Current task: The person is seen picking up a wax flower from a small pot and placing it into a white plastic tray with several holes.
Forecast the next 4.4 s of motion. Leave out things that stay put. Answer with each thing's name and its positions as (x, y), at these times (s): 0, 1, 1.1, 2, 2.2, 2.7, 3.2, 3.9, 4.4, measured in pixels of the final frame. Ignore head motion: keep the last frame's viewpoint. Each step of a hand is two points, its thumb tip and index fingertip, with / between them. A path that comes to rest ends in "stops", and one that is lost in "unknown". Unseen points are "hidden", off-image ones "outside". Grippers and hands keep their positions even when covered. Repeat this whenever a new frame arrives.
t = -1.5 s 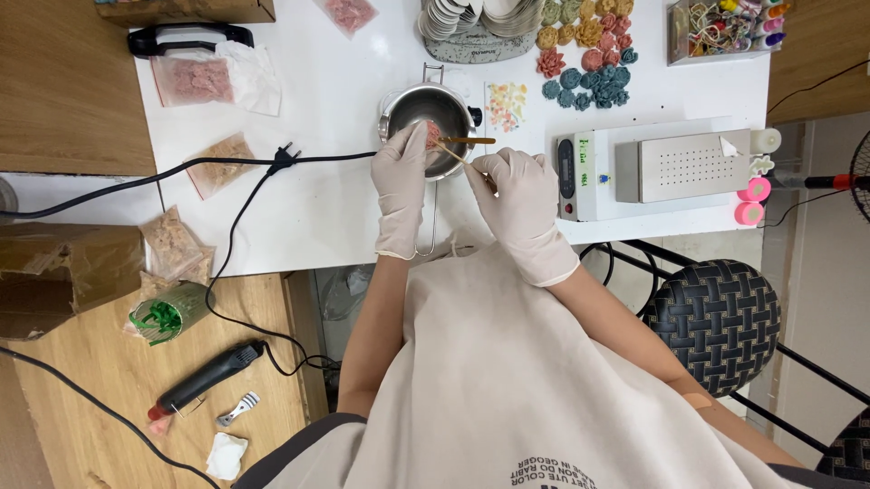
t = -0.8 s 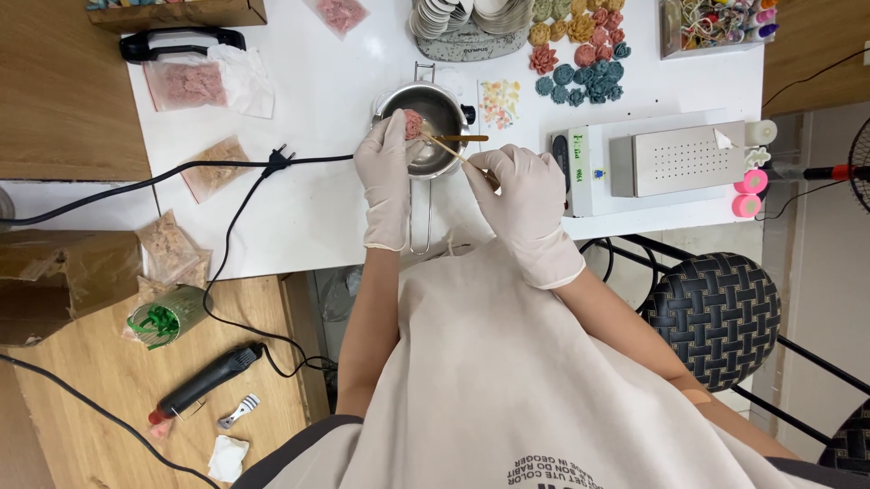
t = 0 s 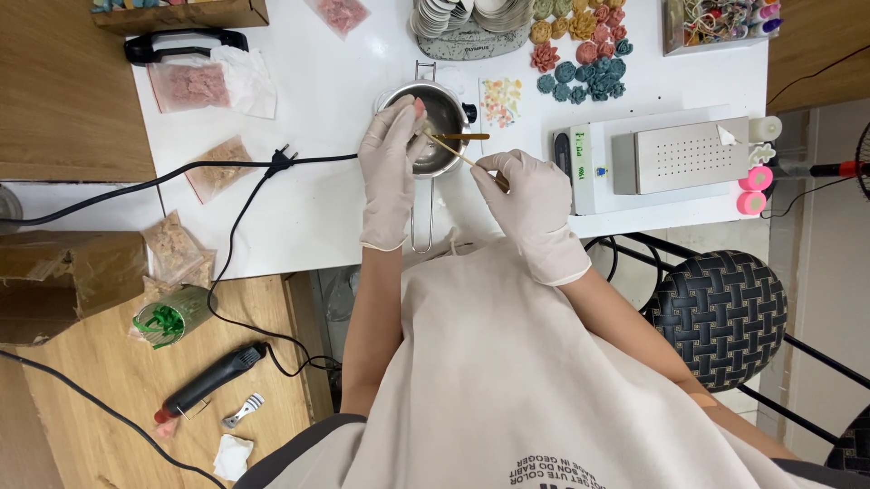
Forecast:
pink wax flower: (416, 110) (431, 125) (432, 125) (410, 118) (407, 118) (403, 118) (399, 119) (397, 138) (415, 162)
thin wooden skewer: (464, 158) (478, 157) (479, 156) (473, 157) (475, 162) (477, 156) (478, 155) (499, 155) (492, 150)
left hand: (407, 114)/(408, 102) (442, 143)/(421, 102) (444, 142)/(422, 102) (388, 116)/(409, 115) (386, 116)/(403, 113) (381, 119)/(394, 111) (405, 121)/(391, 103) (373, 135)/(400, 132) (397, 155)/(421, 154)
right hand: (477, 171)/(485, 169) (492, 173)/(499, 168) (493, 173)/(499, 167) (490, 170)/(499, 171) (490, 172)/(500, 174) (489, 167)/(496, 168) (488, 168)/(498, 165) (510, 180)/(512, 183) (487, 177)/(498, 174)

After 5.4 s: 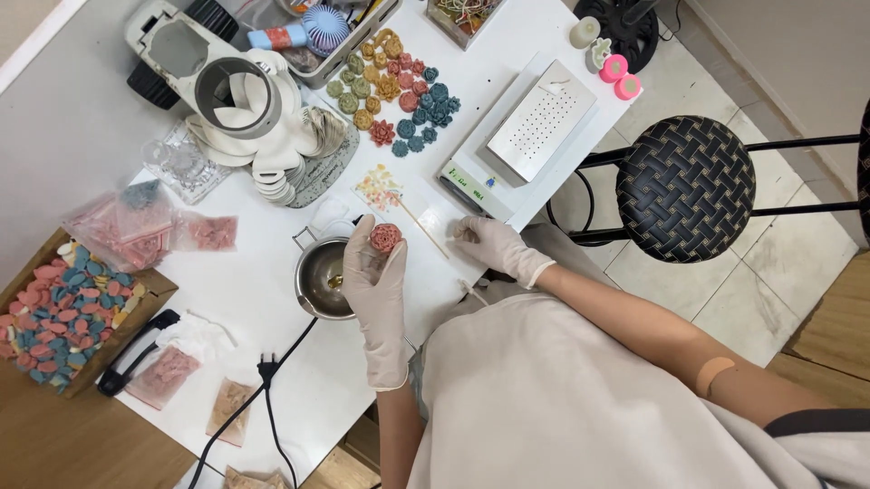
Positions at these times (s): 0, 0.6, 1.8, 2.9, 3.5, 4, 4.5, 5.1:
pink wax flower: (386, 238) (550, 179) (595, 121) stops
left hand: (403, 247)/(372, 219) (561, 193)/(546, 164) (584, 141)/(551, 119) (563, 125)/(537, 111) (567, 119)/(543, 107) (562, 117)/(539, 104) (557, 110)/(535, 97) (557, 103)/(535, 92)
right hand: (455, 246)/(461, 237) (562, 236)/(559, 224) (634, 26)/(622, 27) (588, 29)/(584, 27) (582, 33)/(579, 29) (562, 9)/(558, 8) (545, 15)/(533, 16) (545, 13)/(531, 20)

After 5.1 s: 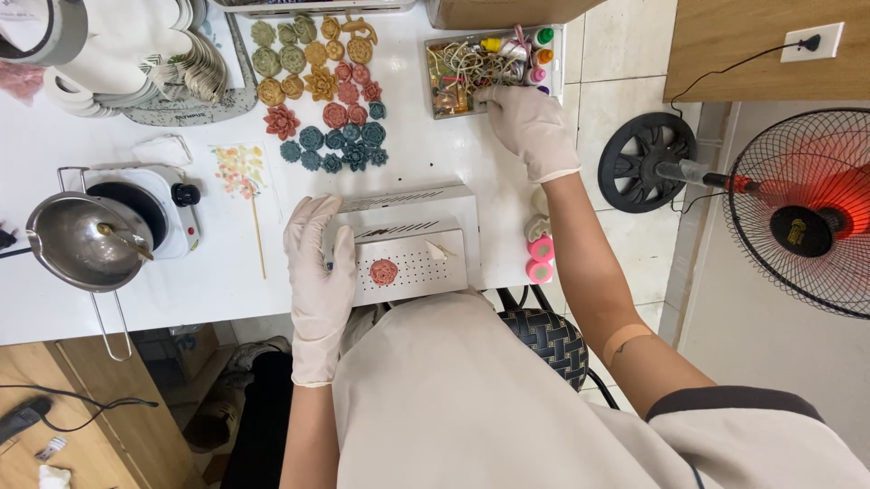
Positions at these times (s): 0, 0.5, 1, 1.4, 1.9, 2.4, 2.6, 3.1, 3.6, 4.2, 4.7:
short candle wick: hidden hidden hidden hidden (505, 78) (451, 232) (433, 251) (303, 286) (250, 290) (204, 309) (166, 335)
left hand: (349, 231)/(338, 203) (349, 234)/(341, 205) (352, 236)/(341, 207) (349, 237)/(339, 208) (348, 243)/(339, 213) (436, 249)/(448, 225) (424, 251)/(436, 243) (298, 276)/(317, 268) (231, 288)/(263, 290) (200, 320)/(200, 303) (169, 329)/(172, 322)
right hand: (494, 100)/(481, 93) (481, 96)/(481, 88) (474, 92)/(480, 90) (471, 94)/(479, 89) (502, 87)/(508, 81) (458, 232)/(463, 230) (430, 275)/(435, 271) (301, 312)/(294, 289) (264, 303)/(269, 300) (219, 319)/(212, 313) (167, 356)/(165, 348)

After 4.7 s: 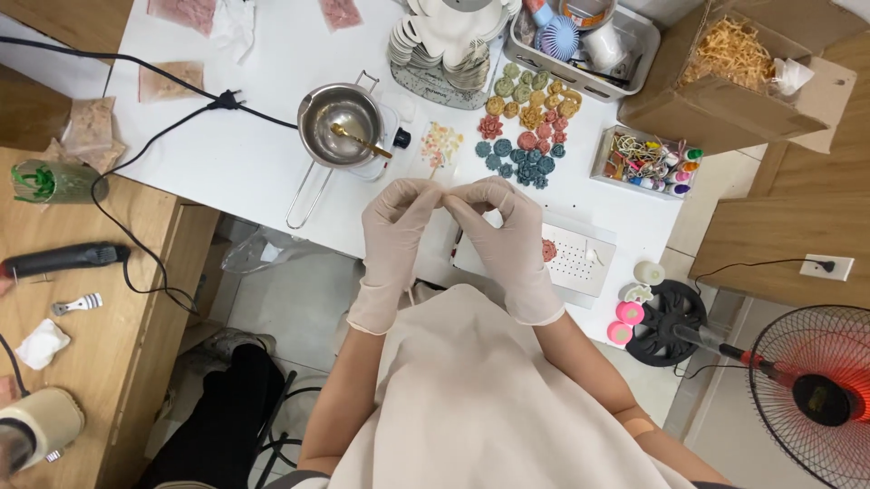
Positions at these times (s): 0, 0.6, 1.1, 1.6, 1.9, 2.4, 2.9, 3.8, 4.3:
short candle wick: (443, 193) (398, 139) (399, 132) (391, 126) (390, 128) (399, 134) (415, 142) (435, 159) (450, 160)
left hand: (432, 193)/(435, 190) (388, 133)/(395, 135) (389, 133)/(399, 127) (383, 121)/(392, 117) (384, 124)/(390, 121) (389, 125)/(401, 125) (408, 140)/(415, 143) (429, 154)/(431, 161) (406, 119)/(415, 96)
right hand: (451, 204)/(452, 197) (403, 147)/(403, 151) (406, 139)/(400, 143) (396, 133)/(394, 137) (393, 132)/(390, 138) (402, 147)/(402, 148) (416, 149)/(422, 147) (438, 169)/(440, 170) (451, 168)/(449, 170)

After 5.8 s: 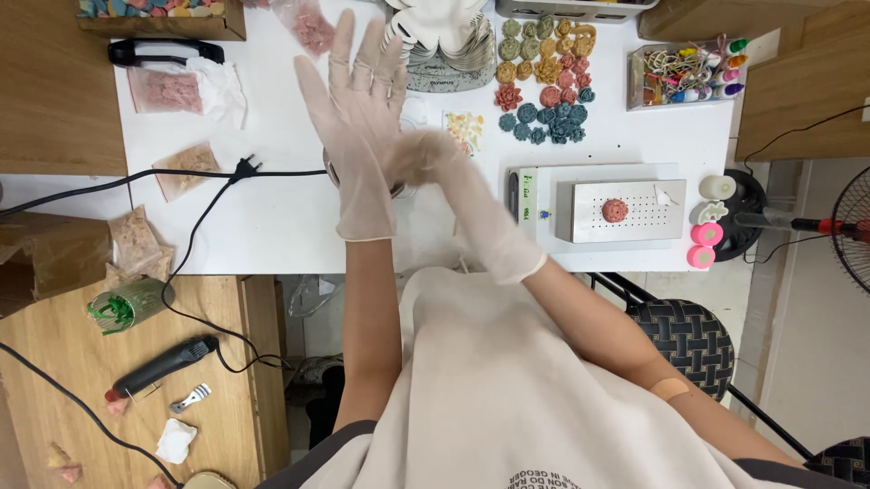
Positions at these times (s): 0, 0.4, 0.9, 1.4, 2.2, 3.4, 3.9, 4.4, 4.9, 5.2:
short candle wick: hidden hidden hidden (469, 157) (470, 153) (380, 169) (383, 168) stops
left hand: (298, 63)/(348, 18) (603, 251)/(578, 206) (612, 253)/(602, 251) (523, 264)/(502, 262) (468, 232)/(460, 231) (373, 174)/(374, 163) (372, 171)/(378, 160) stops
right hand: (425, 159)/(400, 143) (639, 50)/outside (627, 62)/(575, 6) (465, 162)/(476, 155) (470, 159)/(479, 152) (384, 179)/(388, 171) (384, 179)/(390, 170) (389, 177)/(387, 177) stops

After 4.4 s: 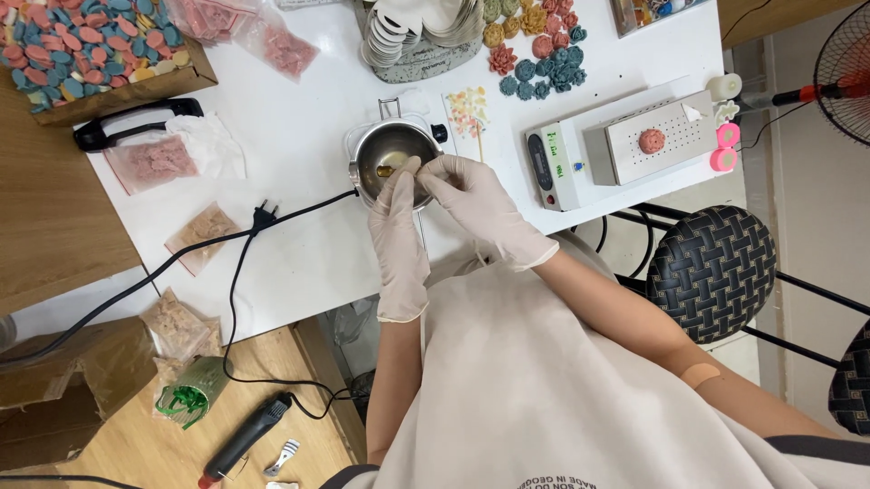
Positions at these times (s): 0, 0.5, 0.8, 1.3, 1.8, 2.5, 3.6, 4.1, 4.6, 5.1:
pink wax flower: (651, 140) (651, 140) (651, 140) (651, 140) (651, 140) (651, 140) (651, 140) (635, 159) (674, 145) (663, 150)
short candle wick: (417, 170) (417, 171) (417, 171) (417, 170) (415, 171) (426, 172) (669, 154) (659, 156) (698, 151) (684, 152)
left hand: (407, 179)/(410, 165) (407, 174)/(407, 162) (405, 175)/(407, 165) (406, 176)/(408, 170) (382, 175)/(399, 163) (414, 175)/(420, 168) (626, 192)/(618, 132) (633, 175)/(634, 141) (665, 166)/(679, 121) (652, 170)/(671, 126)
right hand: (425, 180)/(420, 181) (425, 177)/(420, 181) (426, 179)/(422, 179) (426, 176)/(420, 179) (428, 178)/(425, 176) (432, 181)/(431, 180) (676, 158)/(670, 157) (667, 163)/(663, 160) (709, 158)/(709, 151) (692, 162)/(692, 155)

